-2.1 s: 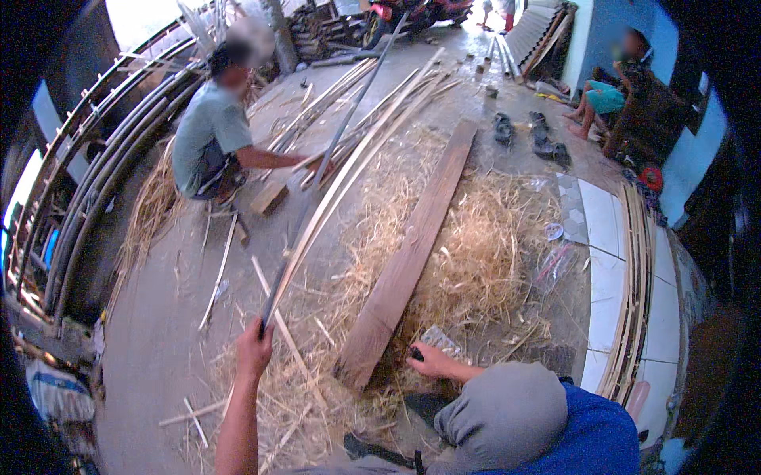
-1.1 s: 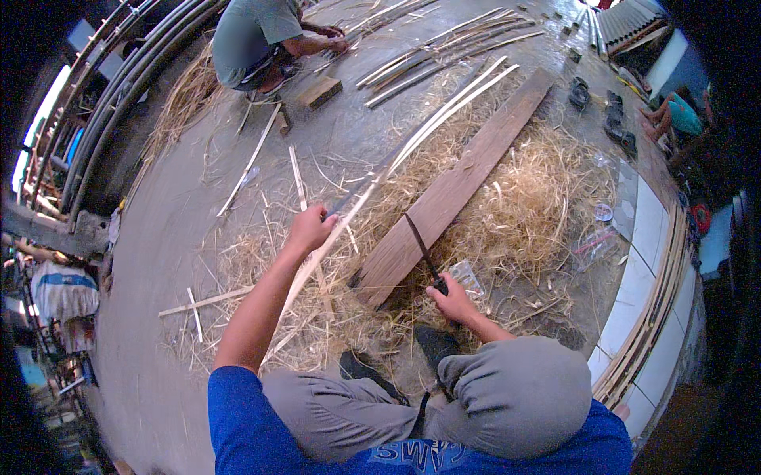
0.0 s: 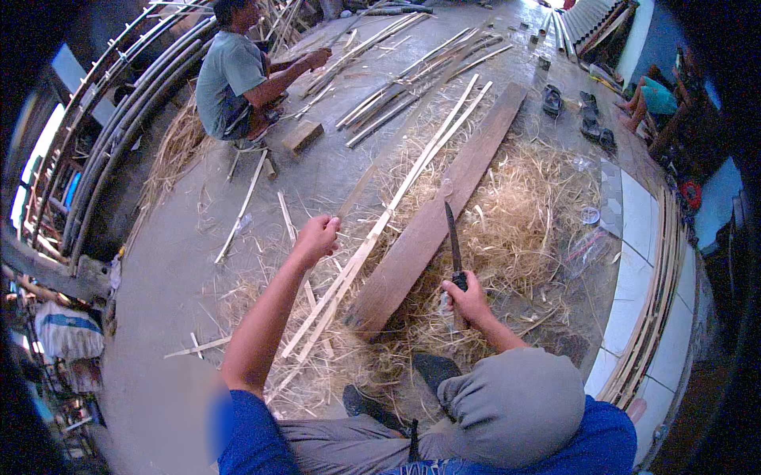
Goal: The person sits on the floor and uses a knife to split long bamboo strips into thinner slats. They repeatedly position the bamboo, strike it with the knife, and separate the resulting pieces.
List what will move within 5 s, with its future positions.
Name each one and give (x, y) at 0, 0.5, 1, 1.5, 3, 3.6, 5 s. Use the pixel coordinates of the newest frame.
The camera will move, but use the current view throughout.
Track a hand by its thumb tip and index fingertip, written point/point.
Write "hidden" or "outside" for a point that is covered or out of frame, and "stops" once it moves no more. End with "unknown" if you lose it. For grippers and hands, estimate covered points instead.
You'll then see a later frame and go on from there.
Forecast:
long knife with dark handle: (457, 259) (360, 357) (385, 312) hidden (435, 264) (402, 310) (438, 256)
long pale bamboo strip: (363, 184) (432, 222) (430, 217) (433, 215) (431, 234) (428, 249) (395, 283)
left hand: (339, 219)/(338, 228) (422, 232)/(416, 237) (421, 226)/(419, 229) (425, 226)/(422, 228) (346, 354)/(346, 367) (334, 363)/(335, 376) (324, 374)/(323, 385)
right hand: (446, 285)/(452, 277) (423, 378)/(412, 358) (418, 341)/(420, 332) (421, 367)/(418, 370) (449, 289)/(451, 278) (440, 307)/(440, 293) (452, 285)/(453, 275)

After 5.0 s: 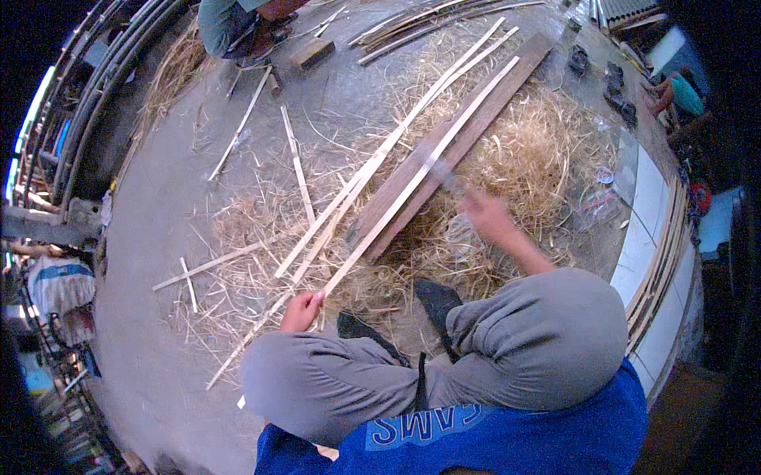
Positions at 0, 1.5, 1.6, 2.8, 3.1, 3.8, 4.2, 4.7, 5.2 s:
long knife with dark handle: (447, 178) (406, 216) (387, 236) (487, 157) (458, 182) (441, 204) (438, 209) (411, 267) (417, 182)
long pale bamboo strip: (397, 205) (349, 251) (341, 259) (332, 295) (301, 327) (239, 382) stops
long pale bamboo strip: (380, 157) (380, 157) (380, 157) (380, 157) (380, 157) (389, 143) (396, 102) (428, 101) (453, 141)
left hand: (317, 299)/(316, 311) (327, 292)/(326, 311) (332, 286)/(331, 304) (302, 334)/(305, 344) (257, 383)/(252, 385) (349, 185)/(343, 183) (336, 163)/(330, 165) (404, 124)/(400, 131) (445, 145)/(441, 150)
right hand: (459, 210)/(461, 201) (428, 237)/(429, 219) (429, 243)/(428, 224) (482, 189)/(487, 182) (473, 202)/(478, 193) (442, 229)/(438, 234) (441, 232)/(439, 233) (411, 280)/(404, 257) (433, 232)/(437, 227)

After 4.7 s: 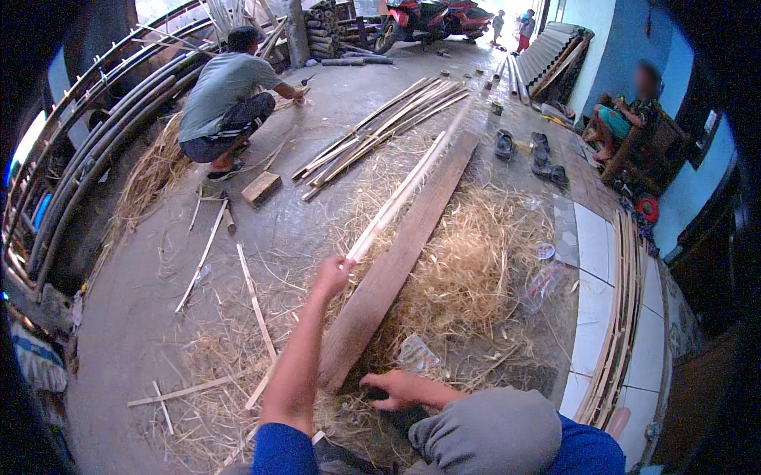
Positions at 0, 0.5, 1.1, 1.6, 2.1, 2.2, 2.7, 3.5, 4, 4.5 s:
long knife with dark handle: (373, 392) (369, 313) (355, 336) (349, 352) (344, 367) (342, 368) (333, 374) (372, 365) (348, 381) (397, 309)
long pale bamboo strip: (371, 235) (394, 272) (385, 273) (383, 273) (387, 272) (387, 271) (391, 273) (384, 276) (382, 281) (378, 297)
left hand: (351, 262)/(349, 267) (392, 274)/(388, 279) (388, 272)/(387, 279) (391, 274)/(386, 277) (394, 275)/(381, 271) (393, 274)/(380, 270) (393, 272)/(385, 274) (366, 288)/(364, 289) (315, 391)/(321, 397) (306, 409)/(312, 419)
right hand: (375, 404)/(365, 384) (390, 357)/(394, 351) (379, 403)/(374, 388) (394, 438)/(386, 431) (380, 392)/(373, 381) (380, 385)/(377, 375) (375, 399)/(369, 388) (381, 391)/(382, 382) (387, 383)/(385, 368) (405, 340)/(407, 332)

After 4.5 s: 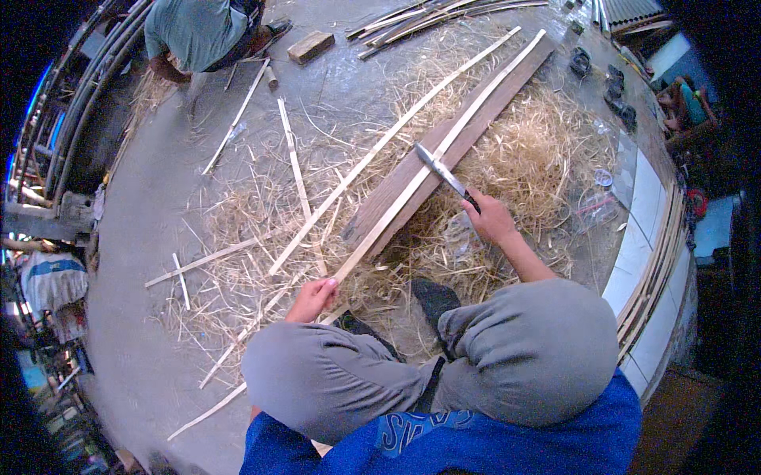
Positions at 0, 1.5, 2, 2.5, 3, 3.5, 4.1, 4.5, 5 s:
long knife with dark handle: (449, 179) (433, 197) (403, 232) (472, 159) (453, 168) (397, 228) (523, 144) (436, 176) (447, 176)
long pale bamboo strip: (432, 162) (441, 158) (441, 160) (421, 181) (411, 182) (426, 171) (404, 196) (410, 183) (412, 194)
left hand: (333, 278)/(337, 290) (345, 263)/(352, 284) (338, 276)/(341, 294) (315, 299)/(316, 310) (315, 302)/(312, 312) (336, 283)/(327, 288) (298, 312)/(295, 320) (315, 299)/(314, 315) (329, 291)/(329, 306)
right hand: (453, 215)/(454, 207) (439, 232)/(441, 219) (447, 221)/(452, 215) (470, 191)/(472, 181) (471, 201)/(472, 196) (438, 229)/(437, 218) (511, 160)/(514, 157) (443, 221)/(445, 214) (470, 196)/(473, 193)

